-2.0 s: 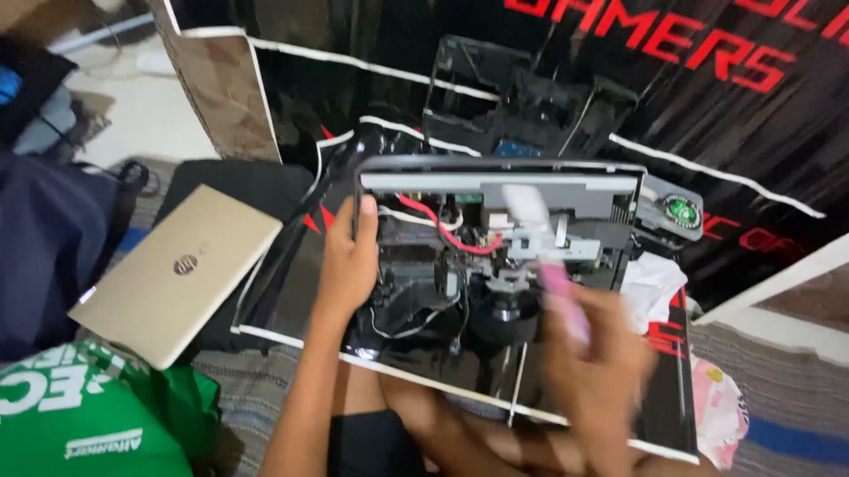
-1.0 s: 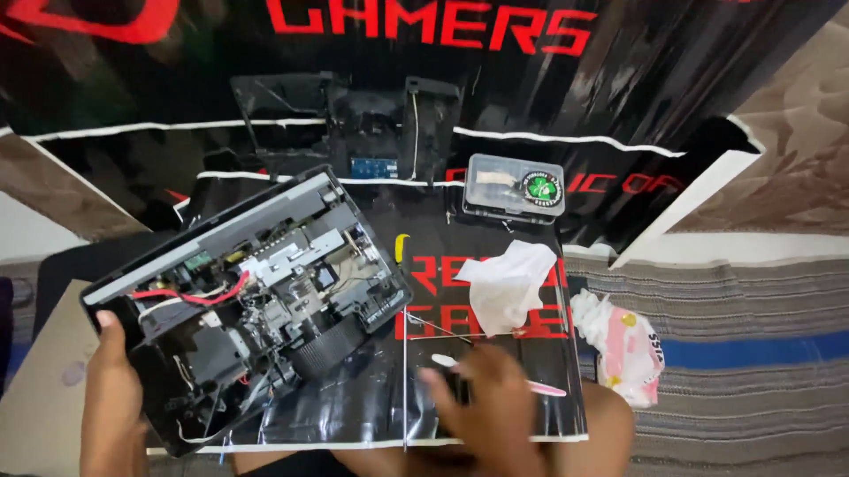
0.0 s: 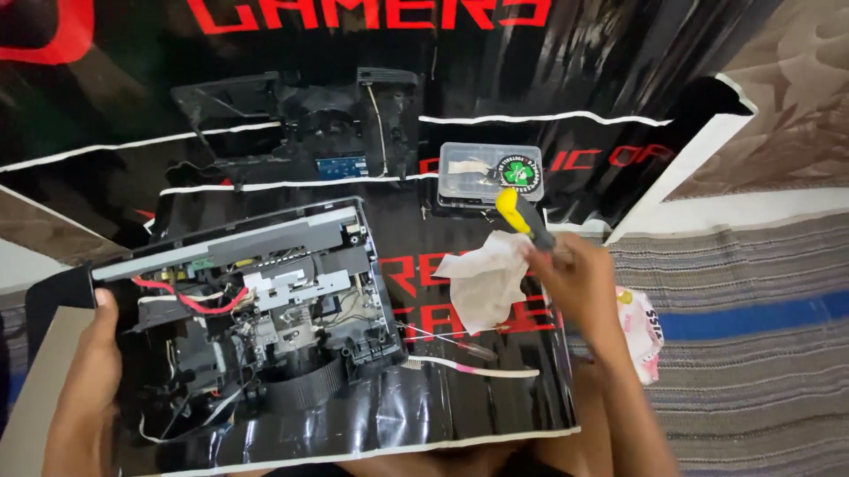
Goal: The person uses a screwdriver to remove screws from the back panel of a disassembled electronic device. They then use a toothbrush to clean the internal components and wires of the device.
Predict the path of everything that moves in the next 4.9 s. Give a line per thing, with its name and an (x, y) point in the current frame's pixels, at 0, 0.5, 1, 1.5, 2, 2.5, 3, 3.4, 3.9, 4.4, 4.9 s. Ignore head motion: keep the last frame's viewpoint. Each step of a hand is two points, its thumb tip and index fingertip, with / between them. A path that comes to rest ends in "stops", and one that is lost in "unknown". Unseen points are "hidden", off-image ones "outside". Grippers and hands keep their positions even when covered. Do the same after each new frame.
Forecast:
opened black projector: (252, 322) (237, 349) (245, 365) (243, 361) (260, 348) (268, 362) (280, 360) (279, 355) (248, 381) (257, 369) (277, 351)
yellow and black screwdriver: (547, 242) (522, 244) (496, 276) (680, 252) (612, 300) (559, 275) hidden hidden hidden hidden hidden
white tissue: (486, 280) (488, 280) (509, 254) (611, 249) (590, 301) (565, 294) stops
left hand: (100, 288)/(133, 299) (79, 343)/(89, 355) (92, 365)/(132, 374) (97, 344)/(124, 366) (122, 311)/(97, 317) (133, 329)/(147, 366) (141, 324)/(162, 351) (137, 304)/(155, 302) (91, 382)/(123, 357) (103, 348)/(142, 333) (152, 318)/(173, 335)
right hand: (525, 251)/(549, 270) (535, 258)/(532, 257) (523, 293)/(515, 279) (637, 282)/(632, 289) (602, 311)/(608, 332) (571, 267)/(578, 266) (493, 225)/(492, 217) (482, 235)/(477, 235) (344, 296)/(345, 292) (331, 263)/(322, 265) (326, 233)/(318, 235)

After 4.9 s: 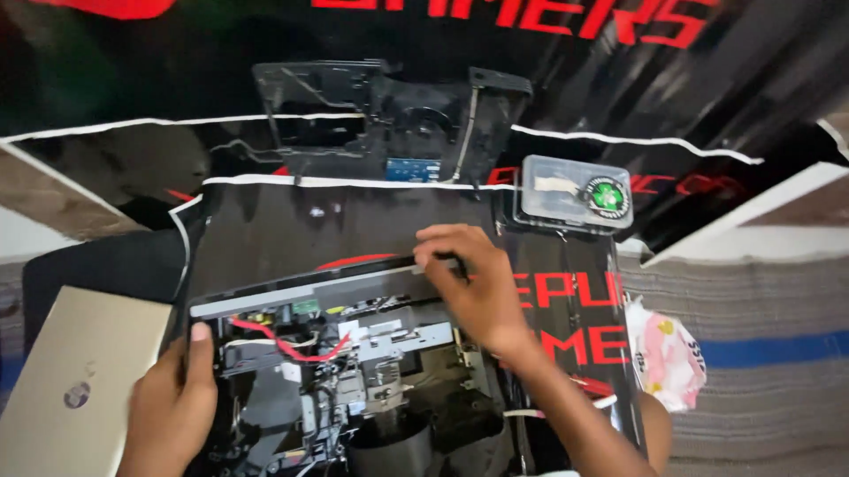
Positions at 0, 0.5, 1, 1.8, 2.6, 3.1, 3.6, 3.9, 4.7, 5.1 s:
white tissue: (634, 325) (634, 325) (634, 325) (642, 342) (646, 356) stops
long red-handled screwdriver: (584, 384) (584, 384) (584, 384) (584, 384) (587, 363) outside outside outside outside outside
left hand: (198, 329)/(211, 345) outside outside (426, 467)/(432, 463) outside/(422, 476) outside outside outside outside outside
right hand: (426, 258)/(418, 260) outside outside (665, 343)/(663, 333) (628, 395)/(619, 375) outside/(611, 474) outside outside/(616, 455) outside outside

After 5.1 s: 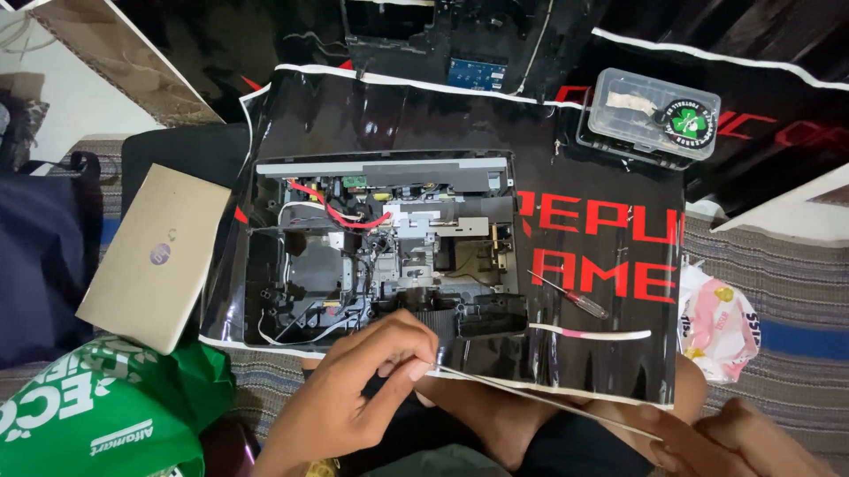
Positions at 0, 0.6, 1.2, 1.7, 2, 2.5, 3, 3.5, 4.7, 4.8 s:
opened black projector: (385, 252) (385, 252) (382, 259) (380, 256) (368, 205) (361, 213) (357, 217) (358, 212) (366, 230) (371, 235)
long red-handled screwdriver: (577, 409) (555, 337) (588, 212) (627, 234) (623, 246) (568, 272) (480, 252) (453, 238) (425, 312) (434, 333)
small metal screw: (436, 367) (432, 304) (503, 169) (510, 171) (495, 166) (455, 155) (415, 143) (412, 138) (411, 167) (415, 174)
left hand: (421, 360)/(428, 371) (387, 302)/(391, 249) (358, 160)/(373, 160) (355, 148)/(351, 167) (316, 132)/(288, 140) (299, 188)/(293, 164) (288, 177)/(282, 165) (284, 174)/(278, 166) (292, 205)/(286, 194) (300, 219)/(287, 203)
right hand: (659, 432)/outside (624, 375)/(612, 346) (663, 284)/(653, 242) (685, 298)/(668, 264) (680, 306)/(669, 269) (673, 330)/(655, 279) (603, 279)/(586, 260) (575, 260)/(565, 233) (522, 280)/(565, 334) (522, 310)/(560, 309)

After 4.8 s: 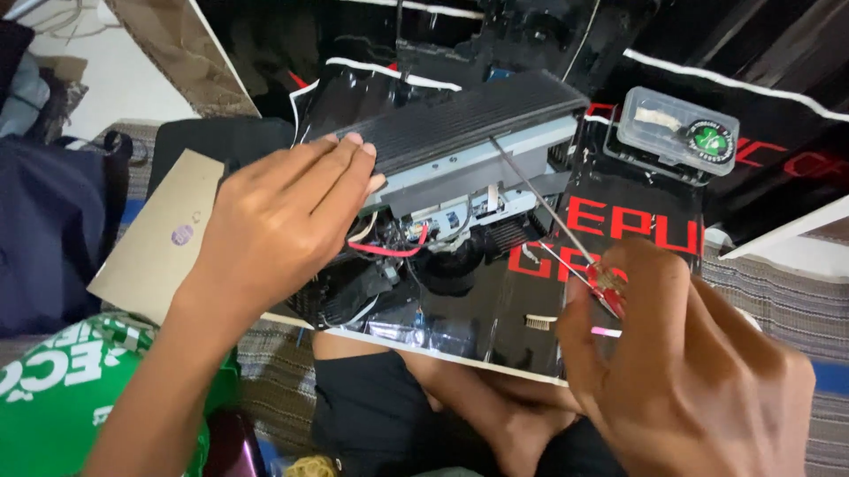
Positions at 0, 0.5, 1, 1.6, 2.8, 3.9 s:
opened black projector: (435, 201) (430, 214) (418, 199) (400, 203) (408, 201) (409, 210)
long red-handled screwdriver: (564, 228) (563, 223) (532, 162) (512, 150) (534, 142) (530, 153)
left hand: (377, 175)/(368, 158) (381, 199)/(366, 160) (373, 182)/(357, 128) (373, 176)/(353, 128) (374, 172)/(350, 126) (377, 179)/(355, 133)
right hand: (588, 271)/(628, 266) (598, 263)/(621, 273) (544, 175)/(620, 234) (517, 197)/(598, 196) (578, 179)/(604, 181) (606, 201)/(591, 203)

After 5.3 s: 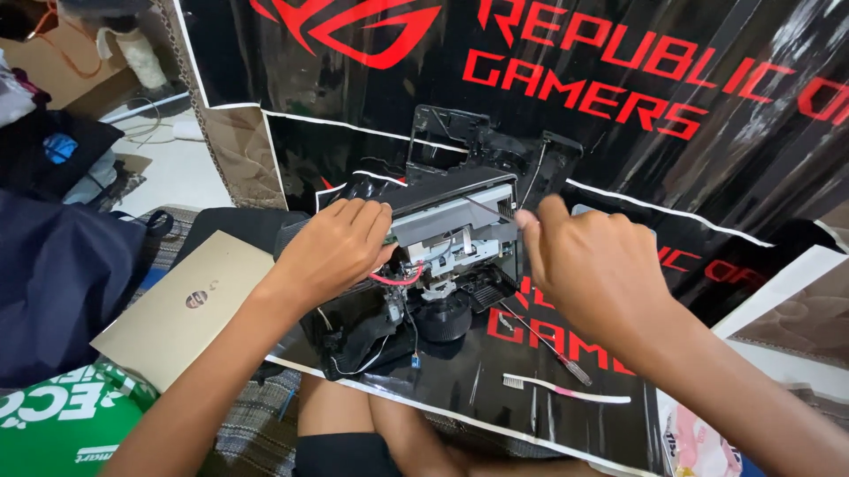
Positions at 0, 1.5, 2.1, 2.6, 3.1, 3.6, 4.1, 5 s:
opened black projector: (411, 268) (409, 263) (445, 277) (443, 269) (417, 270) (432, 277) (430, 279) (444, 273)
long red-handled screwdriver: (508, 219) (503, 218) (622, 285) (599, 260) (455, 251) (444, 257) (475, 346) (458, 342)
left hand: (392, 246)/(383, 213) (390, 244)/(379, 217) (415, 279)/(406, 244) (376, 292)/(379, 234) (381, 301)/(379, 283) (386, 310)/(386, 314) (361, 290)/(374, 293) (371, 295)/(377, 300)
right hand: (523, 220)/(563, 240) (513, 235)/(546, 244) (600, 286)/(608, 292) (604, 275)/(600, 273) (413, 297)/(410, 305) (400, 308)/(393, 319) (496, 371)/(482, 366) (492, 361)/(477, 354)

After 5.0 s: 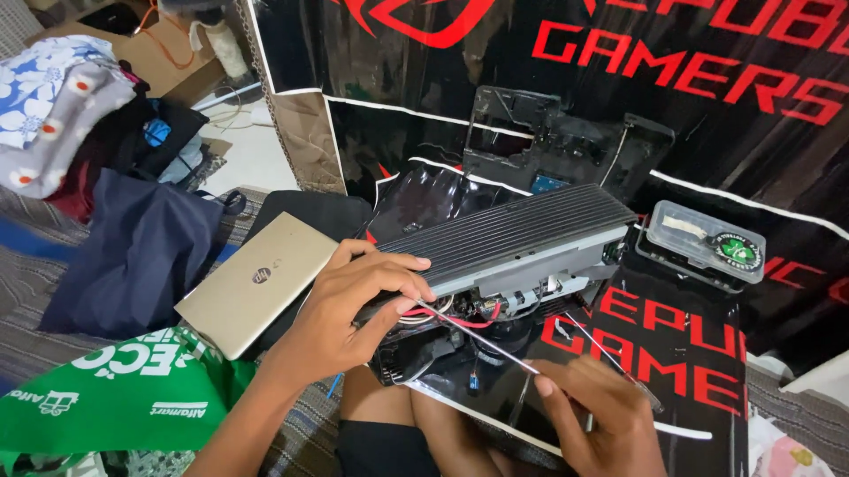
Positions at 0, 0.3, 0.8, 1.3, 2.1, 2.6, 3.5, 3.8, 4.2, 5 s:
opened black projector: (491, 278) (490, 280) (476, 260) (461, 251) (451, 254) stops
long red-handled screwdriver: (504, 354) (498, 344) (537, 332) (517, 262) (475, 244) (470, 237) (457, 236) (450, 237) (453, 237) (438, 230)
small metal screw: (419, 301) (408, 289) (463, 264) (420, 211) (396, 217) (401, 214) (396, 216) (388, 216) stops
left hand: (408, 296)/(414, 302) (407, 296)/(428, 290) (367, 225)/(371, 214) (345, 210)/(367, 211) (335, 215)/(362, 215) stops
right hand: (541, 381)/(525, 370) (531, 369)/(515, 363) (569, 371)/(549, 360) (574, 299)/(555, 292) (510, 266)/(515, 273) (499, 257)/(509, 263) (488, 249)/(504, 274) (481, 251)/(495, 276) (486, 254)/(499, 277) (477, 245)/(483, 271)

